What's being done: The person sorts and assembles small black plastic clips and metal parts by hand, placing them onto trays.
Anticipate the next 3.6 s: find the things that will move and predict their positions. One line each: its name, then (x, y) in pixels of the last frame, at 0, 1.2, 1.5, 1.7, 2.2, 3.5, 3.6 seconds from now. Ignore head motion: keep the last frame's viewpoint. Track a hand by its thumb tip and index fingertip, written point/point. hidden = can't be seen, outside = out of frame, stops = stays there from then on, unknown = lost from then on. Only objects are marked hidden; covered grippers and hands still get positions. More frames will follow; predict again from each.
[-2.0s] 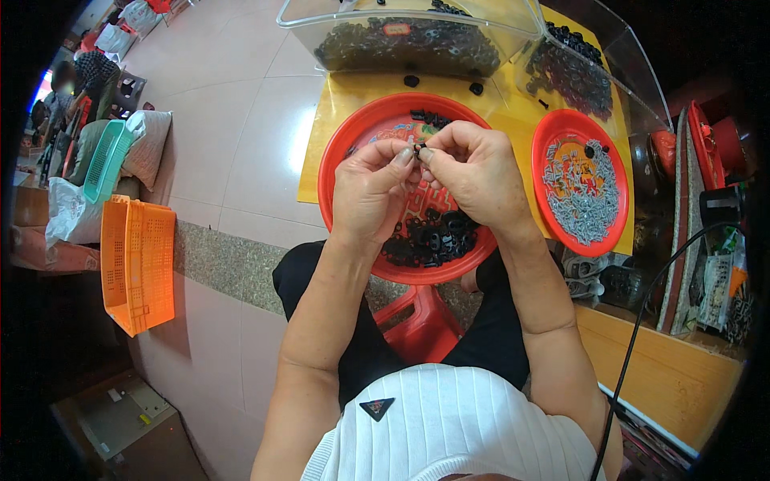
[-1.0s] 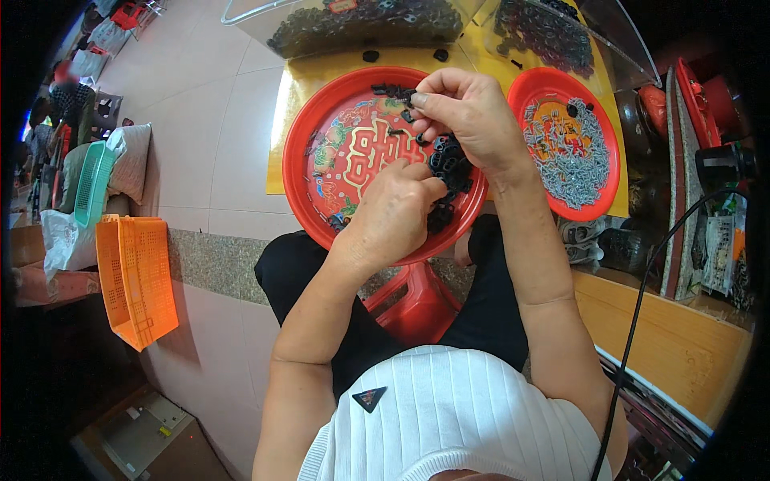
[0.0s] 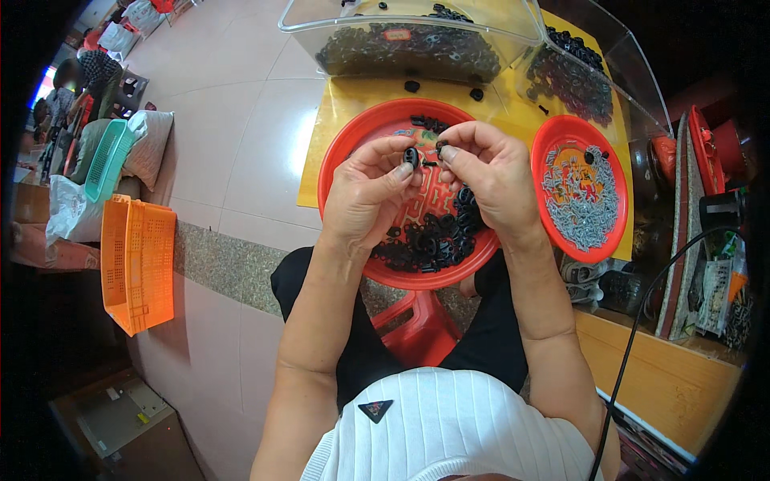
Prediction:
black oval plastic clip housing: (411, 158) (418, 159) (420, 161) (420, 161) (420, 162) (423, 176) (423, 177)
left hand: (408, 170)/(408, 141) (422, 172)/(417, 144) (424, 174)/(419, 146) (423, 173)/(419, 146) (422, 174)/(419, 145) (424, 185)/(426, 162) (424, 184)/(426, 161)
right hand: (446, 149)/(440, 141) (441, 155)/(435, 146) (440, 159)/(434, 153) (435, 161)/(429, 155) (434, 160)/(430, 156) (430, 172)/(433, 170) (430, 171)/(433, 169)

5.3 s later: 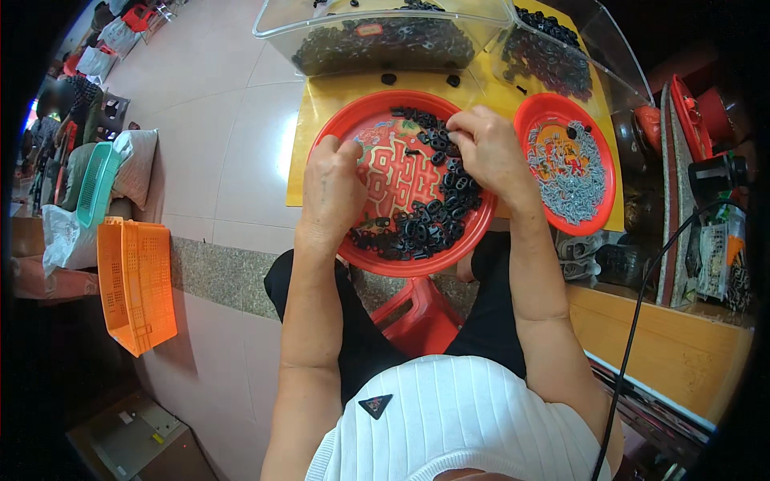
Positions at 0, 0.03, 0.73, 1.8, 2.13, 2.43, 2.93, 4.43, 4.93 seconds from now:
small black plastic clip insert: hidden hidden hidden (407, 147) (398, 147) (395, 149) (396, 155) (454, 121) (453, 119)
left hand: (356, 169)/(357, 159) (354, 167)/(356, 157) (368, 156)/(367, 153) (375, 151)/(372, 139) (378, 152)/(378, 141) (378, 149)/(380, 143) (386, 153)/(389, 150) (416, 152)/(418, 144) (427, 155)/(426, 147)
right hand: (454, 139)/(452, 130) (457, 133)/(455, 125) (432, 147)/(420, 136) (412, 139)/(409, 142) (406, 145)/(402, 145) (404, 148)/(399, 149) (402, 155)/(400, 158) (456, 115)/(451, 118) (458, 114)/(452, 116)

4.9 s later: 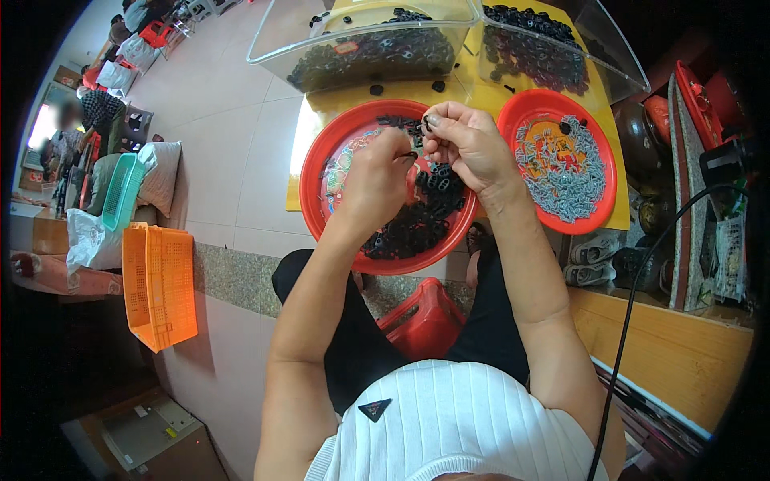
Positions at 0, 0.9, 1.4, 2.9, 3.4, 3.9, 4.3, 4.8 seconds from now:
small black plastic clip insert: (427, 123) (388, 144) (386, 149) (385, 153) (384, 156) hidden hidden hidden
black oval plastic clip housing: (411, 155) (367, 163) (366, 160) (374, 162) (376, 162) (380, 168) stops
left hand: (409, 159)/(407, 152) (366, 164)/(368, 154) (366, 166)/(365, 149) (376, 170)/(376, 151) (376, 172)/(375, 151) (377, 176)/(377, 152) (381, 180)/(381, 157) (384, 178)/(381, 157)
right hand: (431, 117)/(426, 120) (395, 137)/(389, 139) (390, 146)/(388, 142) (384, 154)/(384, 153) (387, 157)/(383, 160) (393, 162)/(387, 159) (390, 168)/(388, 159) (385, 167)/(388, 163)

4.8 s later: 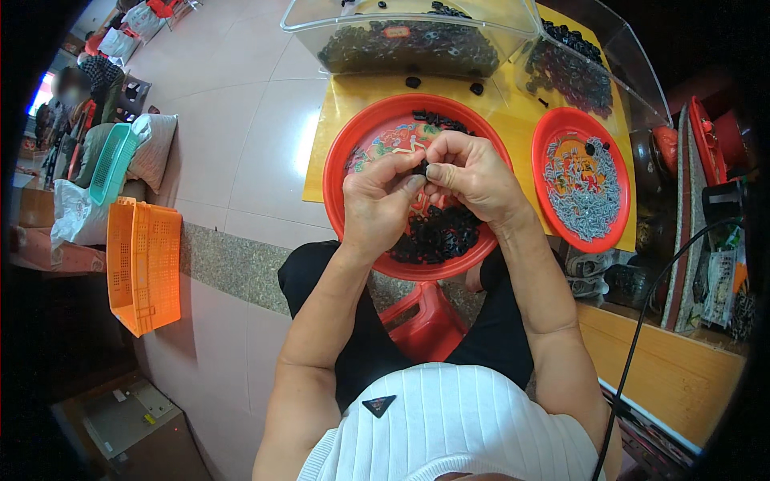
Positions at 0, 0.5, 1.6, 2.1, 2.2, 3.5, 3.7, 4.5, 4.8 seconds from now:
left hand: (421, 179)/(421, 156) (410, 169)/(411, 143) (386, 141)/(392, 134) (386, 152)/(392, 139) (382, 149)/(386, 135) (407, 141)/(411, 133) (412, 144)/(414, 137) (413, 141)/(419, 134) (413, 142)/(420, 136)
right hand: (428, 168)/(429, 164) (438, 154)/(425, 155) (485, 116)/(478, 119) (494, 139)/(492, 133) (485, 149)/(487, 145) (430, 156)/(423, 146) (429, 151)/(424, 141) (431, 147)/(429, 141) (432, 147)/(432, 141)

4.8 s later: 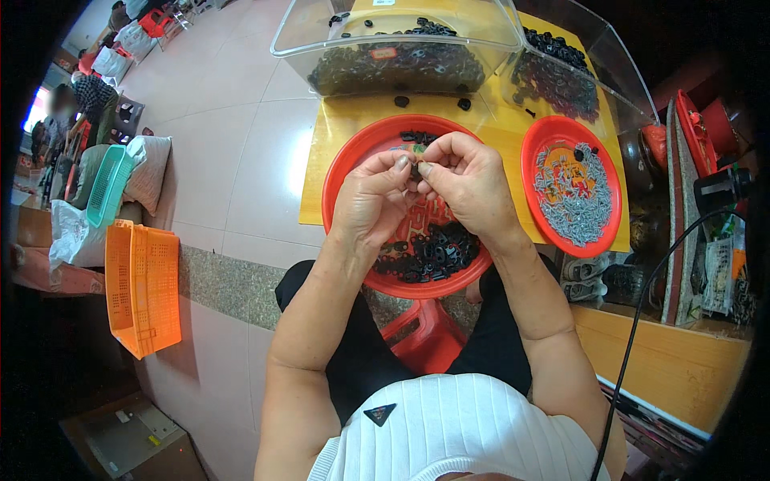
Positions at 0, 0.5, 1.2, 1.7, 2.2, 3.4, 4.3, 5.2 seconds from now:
small black plastic clip insert: (416, 171) (419, 163) (454, 148) (448, 152) (468, 131) (434, 163) stops
small metal spring: (413, 161) (415, 156) (448, 142) (441, 148) (460, 127) hidden hidden hidden
left hand: (404, 161)/(410, 155) (406, 161)/(415, 154) (437, 206)/(450, 188) (408, 186)/(414, 165) (439, 192)/(446, 181) (412, 175)/(413, 156) (416, 176)/(417, 158) (422, 183)/(426, 162)
right hand: (422, 165)/(421, 159) (427, 158)/(426, 154) (464, 140)/(458, 140) (453, 146)/(446, 140) (474, 128)/(470, 124) (439, 160)/(438, 158) (437, 163)/(436, 160) (441, 165)/(439, 169)

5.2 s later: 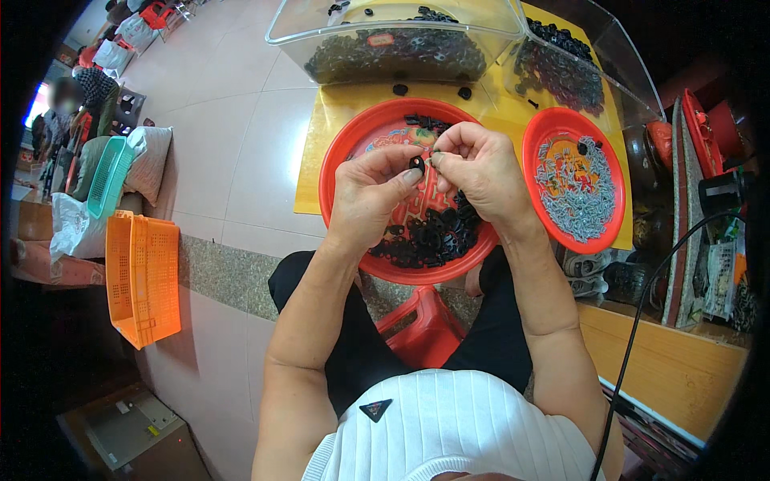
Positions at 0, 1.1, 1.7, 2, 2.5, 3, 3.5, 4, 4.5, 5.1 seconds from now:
left hand: (418, 173)/(423, 151) (416, 170)/(418, 147) (415, 171)/(419, 146) (406, 159)/(414, 148) (415, 157)/(421, 161) (414, 165)/(423, 166) (414, 160)/(419, 145) (412, 175)/(406, 152) (414, 176)/(413, 153) (414, 177)/(417, 154)

